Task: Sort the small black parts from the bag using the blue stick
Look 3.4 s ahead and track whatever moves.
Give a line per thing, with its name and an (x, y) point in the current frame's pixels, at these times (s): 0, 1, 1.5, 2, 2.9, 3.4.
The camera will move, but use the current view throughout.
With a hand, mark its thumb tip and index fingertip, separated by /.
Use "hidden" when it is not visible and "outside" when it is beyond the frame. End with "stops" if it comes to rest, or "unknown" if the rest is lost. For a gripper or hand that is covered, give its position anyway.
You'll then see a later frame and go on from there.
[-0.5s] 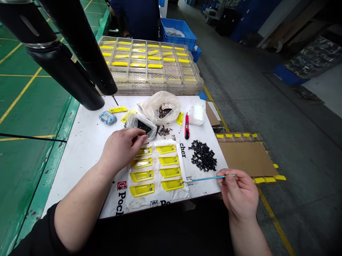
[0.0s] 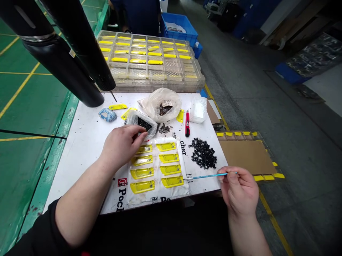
thin blue stick: (213, 176) (210, 173) (222, 113) (211, 115) hidden hidden
left hand: (145, 134)/(146, 133) (146, 134)/(146, 134) (146, 132)/(146, 133) (145, 132)/(145, 132) (143, 126)/(140, 125) (136, 139)/(131, 133)
right hand: (229, 172)/(228, 172) (230, 172)/(228, 171) (236, 118)/(238, 118) (209, 116)/(214, 115) (196, 163)/(196, 157) (193, 160)/(194, 155)

